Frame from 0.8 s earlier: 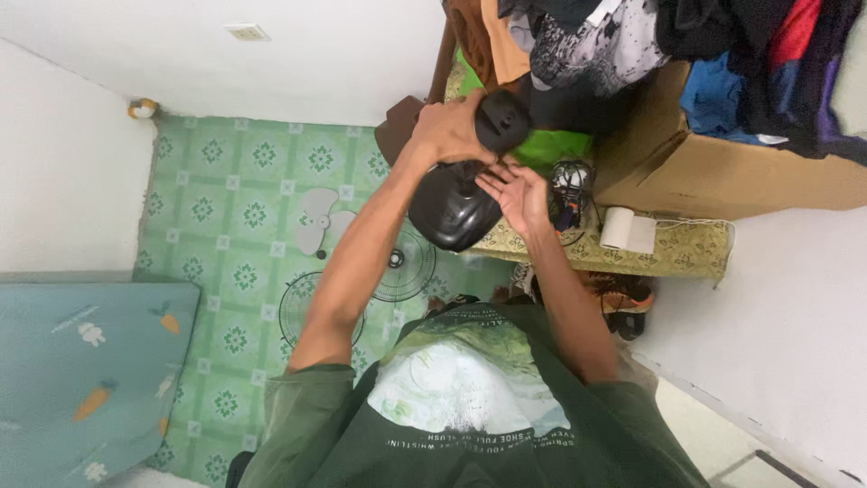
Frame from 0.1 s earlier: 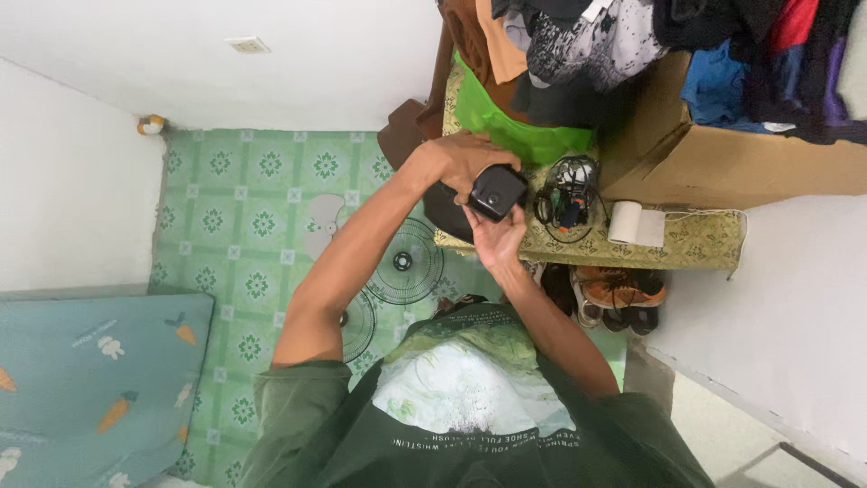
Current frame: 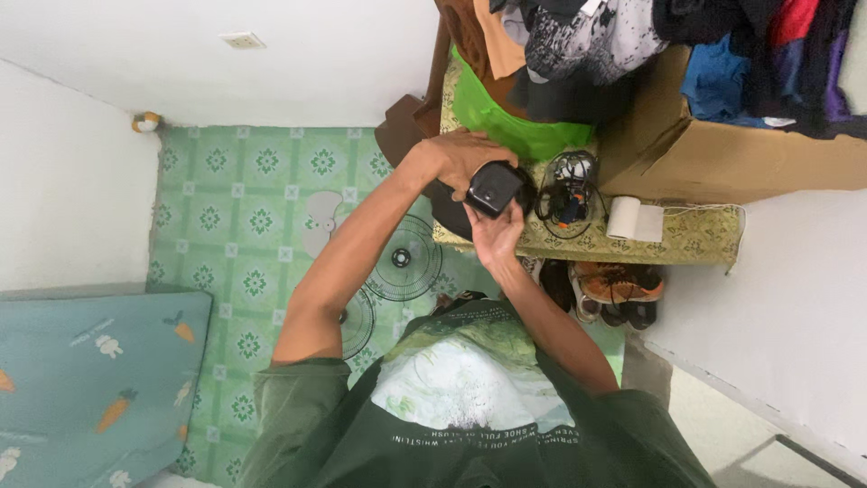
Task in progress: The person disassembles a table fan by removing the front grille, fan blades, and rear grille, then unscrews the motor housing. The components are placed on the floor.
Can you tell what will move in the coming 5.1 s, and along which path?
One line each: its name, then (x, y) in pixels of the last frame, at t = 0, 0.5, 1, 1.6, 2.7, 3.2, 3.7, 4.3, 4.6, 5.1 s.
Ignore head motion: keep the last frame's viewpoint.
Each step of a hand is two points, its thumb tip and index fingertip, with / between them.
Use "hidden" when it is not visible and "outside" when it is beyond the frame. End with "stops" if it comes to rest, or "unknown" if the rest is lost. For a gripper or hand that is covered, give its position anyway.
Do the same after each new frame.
small black fan knob: hidden hidden hidden hidden hidden hidden (486, 182) (487, 180) (489, 184) (472, 195)
left hand: (450, 202)/(513, 165) (457, 195)/(513, 155) (452, 190)/(509, 169) (447, 191)/(496, 152) (490, 152)/(471, 126) (489, 150)/(472, 127) (491, 149)/(468, 125) (489, 144)/(467, 121) (490, 145)/(466, 124) (481, 160)/(459, 139)
right hand: (514, 201)/(499, 186) (505, 190)/(487, 178) (498, 195)/(483, 182) (501, 193)/(488, 183) (477, 201)/(499, 185) (475, 193)/(497, 186) (476, 187)/(495, 185) (475, 180)/(494, 181) (476, 176)/(496, 184) (499, 119)/(509, 145)

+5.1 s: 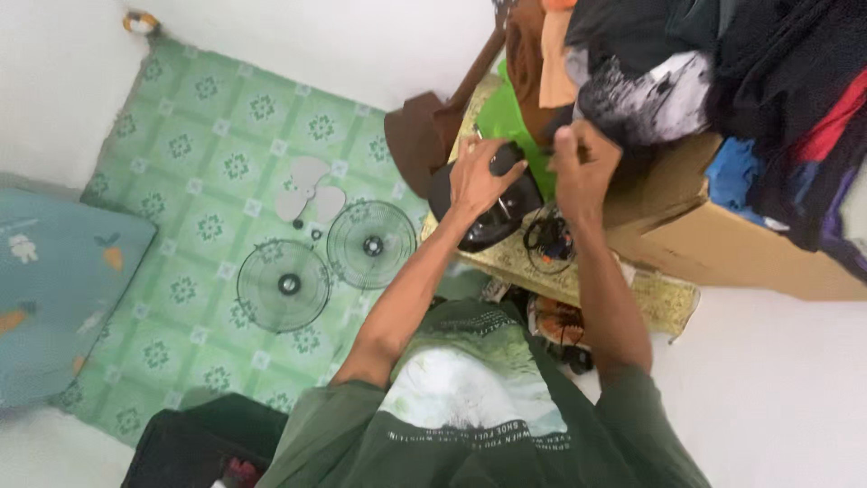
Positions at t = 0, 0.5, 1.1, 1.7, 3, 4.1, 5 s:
small black fan knob: (507, 199) (489, 206) (457, 223) (437, 238) (408, 248) (414, 299) (370, 270)
left hand: (522, 167)/(504, 142) (465, 205)/(472, 192) (442, 234)/(441, 219) (437, 243)/(443, 230) (421, 317)/(425, 318) (412, 314)/(411, 312) (402, 275)/(401, 271)
right hand: (562, 129)/(563, 157) (496, 211)/(494, 197) (462, 230)/(468, 202) (437, 245)/(437, 229) (420, 250)/(421, 246) (422, 301)/(425, 298) (438, 258)/(437, 257)

